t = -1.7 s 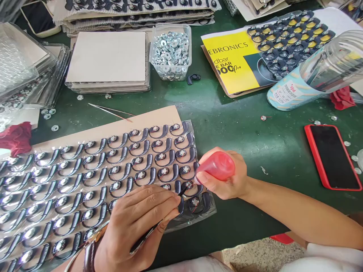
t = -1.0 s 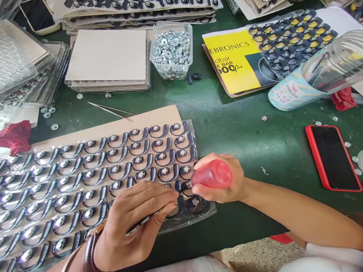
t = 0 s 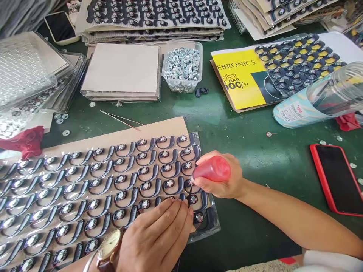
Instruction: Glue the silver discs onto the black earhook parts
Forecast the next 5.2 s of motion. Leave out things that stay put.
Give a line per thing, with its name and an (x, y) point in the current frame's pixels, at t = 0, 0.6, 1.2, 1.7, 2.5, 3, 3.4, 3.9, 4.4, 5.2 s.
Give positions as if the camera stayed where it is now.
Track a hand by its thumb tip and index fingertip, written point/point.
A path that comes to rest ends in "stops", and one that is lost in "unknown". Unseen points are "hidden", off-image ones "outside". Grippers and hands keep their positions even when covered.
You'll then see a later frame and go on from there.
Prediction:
red glue bottle: (212, 170) (216, 162) (218, 161) (214, 166) (208, 143) (205, 144) (208, 141) (210, 139) (210, 142) (208, 124)
black tweezers: (188, 204) (188, 201) (188, 199) (168, 221) (182, 179) (184, 178) (184, 177) (184, 177) (181, 175) (179, 163)
left hand: (184, 233)/(193, 219) (182, 234)/(192, 217) (185, 224)/(192, 214) (173, 210)/(188, 205) (173, 206)/(187, 192) (172, 211)/(188, 194) (171, 208)/(187, 195) (175, 203)/(187, 193) (169, 195)/(185, 187) (169, 185)/(182, 173)
right hand: (193, 179)/(201, 174) (197, 167)/(203, 170) (200, 166)/(207, 169) (195, 173)/(202, 172) (190, 149)/(198, 154) (188, 150)/(194, 151) (191, 146)/(197, 150) (193, 142)/(199, 147) (192, 146)/(198, 152) (192, 127)/(198, 135)

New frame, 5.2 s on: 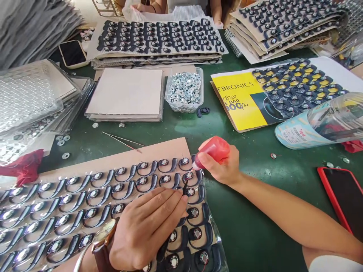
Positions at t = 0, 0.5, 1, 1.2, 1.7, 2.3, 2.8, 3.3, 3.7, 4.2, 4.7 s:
red glue bottle: (213, 152) (207, 158) (210, 152) (208, 154) (214, 152) (209, 158) (203, 137) (200, 140) (203, 136) (202, 135) (206, 137)
black tweezers: (183, 193) (188, 190) (189, 189) (189, 189) (187, 188) (162, 200) (179, 173) (183, 172) stops
left hand: (172, 221)/(187, 205) (181, 233)/(195, 208) (179, 234)/(195, 208) (179, 235)/(194, 207) (176, 223)/(193, 205) (172, 192)/(183, 188) (173, 196)/(184, 182) (176, 208)/(190, 188) (176, 207)/(191, 187) (176, 205)/(190, 187) (174, 196)/(187, 184)
right hand: (196, 156)/(202, 162) (189, 165)/(197, 166) (192, 159)/(200, 162) (191, 160)/(199, 162) (197, 156)/(203, 159) (193, 163)/(199, 165) (189, 140)/(195, 148) (184, 145)/(191, 146) (188, 141)/(193, 144) (188, 139)/(193, 144) (191, 139)/(197, 148)

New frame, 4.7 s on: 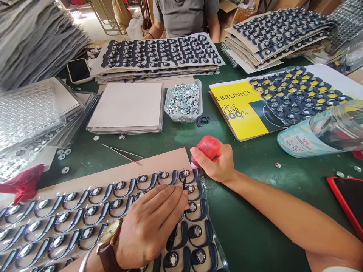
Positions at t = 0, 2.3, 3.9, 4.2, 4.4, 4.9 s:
red glue bottle: (206, 150) (208, 159) hidden hidden hidden hidden
black tweezers: (183, 186) outside hidden hidden hidden hidden
cardboard sheet of black earhooks: (102, 230) outside hidden hidden hidden outside
left hand: (175, 215)/(189, 200) outside unknown
right hand: (192, 151)/(199, 160) (212, 208)/(217, 196) unknown

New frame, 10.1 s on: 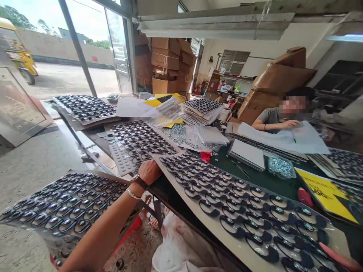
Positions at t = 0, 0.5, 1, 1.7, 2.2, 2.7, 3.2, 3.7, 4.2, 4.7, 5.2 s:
red glue bottle: (305, 196) (305, 196) (309, 187) (236, 149) (229, 154) (225, 159) stops
black tweezers: hidden (182, 191) (196, 204) (212, 169) (216, 167) (217, 167) stops
cardboard sheet of black earhooks: (238, 212) (246, 218) (259, 220) (248, 209) stops
left hand: (165, 166)/(162, 160) (186, 190)/(191, 181) (195, 201)/(203, 194) (211, 168)/(218, 162) (215, 176)/(218, 169) (217, 174)/(220, 170) (217, 174)/(220, 170) (216, 174)/(220, 170) (216, 173)/(220, 169) (216, 171)/(219, 168) (217, 168)/(219, 166)

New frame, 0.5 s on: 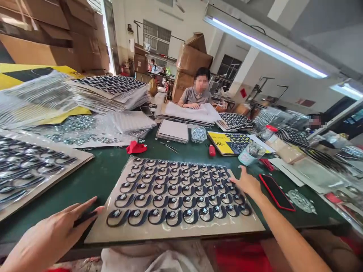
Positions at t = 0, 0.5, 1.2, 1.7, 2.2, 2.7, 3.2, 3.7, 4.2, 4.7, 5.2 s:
red glue bottle: (212, 150) (212, 148) (156, 134) (150, 141) (148, 148) (148, 147) stops
black tweezers: (84, 219) (112, 222) (122, 169) (136, 163) (136, 162) (137, 162) (136, 162) (137, 162) (136, 161) (135, 160) (133, 160)
cardboard sheet of black earhooks: (179, 194) (184, 193) (175, 186) stops
left hand: (93, 213)/(101, 196) (110, 219)/(123, 202) (124, 168)/(133, 157) (133, 174)/(137, 164) (134, 172)/(138, 166) (134, 171)/(139, 165) (134, 172)/(139, 165) (133, 171)/(138, 164) (134, 168)/(138, 163) (133, 164)/(137, 161) (133, 164)/(137, 160)
right hand: (230, 176)/(237, 168) (208, 150)/(207, 142) (153, 130)/(151, 141) (144, 140)/(146, 148) (139, 150)/(142, 153) (140, 148)/(143, 154) (140, 149)/(143, 154) (140, 148)/(143, 153) (140, 148)/(144, 152) stops

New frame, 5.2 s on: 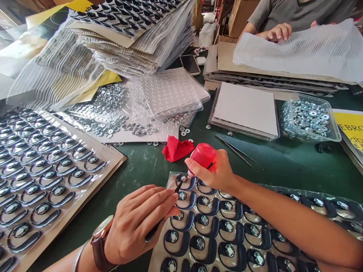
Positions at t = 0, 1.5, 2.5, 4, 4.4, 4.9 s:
red glue bottle: (202, 157) (196, 166) (200, 180) (203, 178) (202, 182) (202, 185)
black tweezers: (172, 199) (153, 182) (176, 215) (161, 229) (149, 211) (151, 196)
left hand: (172, 208)/(179, 201) (161, 180)/(165, 181) (169, 257)/(179, 238) (164, 232)/(174, 223) (159, 208)/(165, 209) (157, 194)/(161, 196)
right hand: (186, 162)/(194, 172) (178, 175)/(188, 175) (183, 187)/(187, 185) (186, 180)/(192, 190) (184, 190)/(189, 187) (183, 193)/(190, 191)

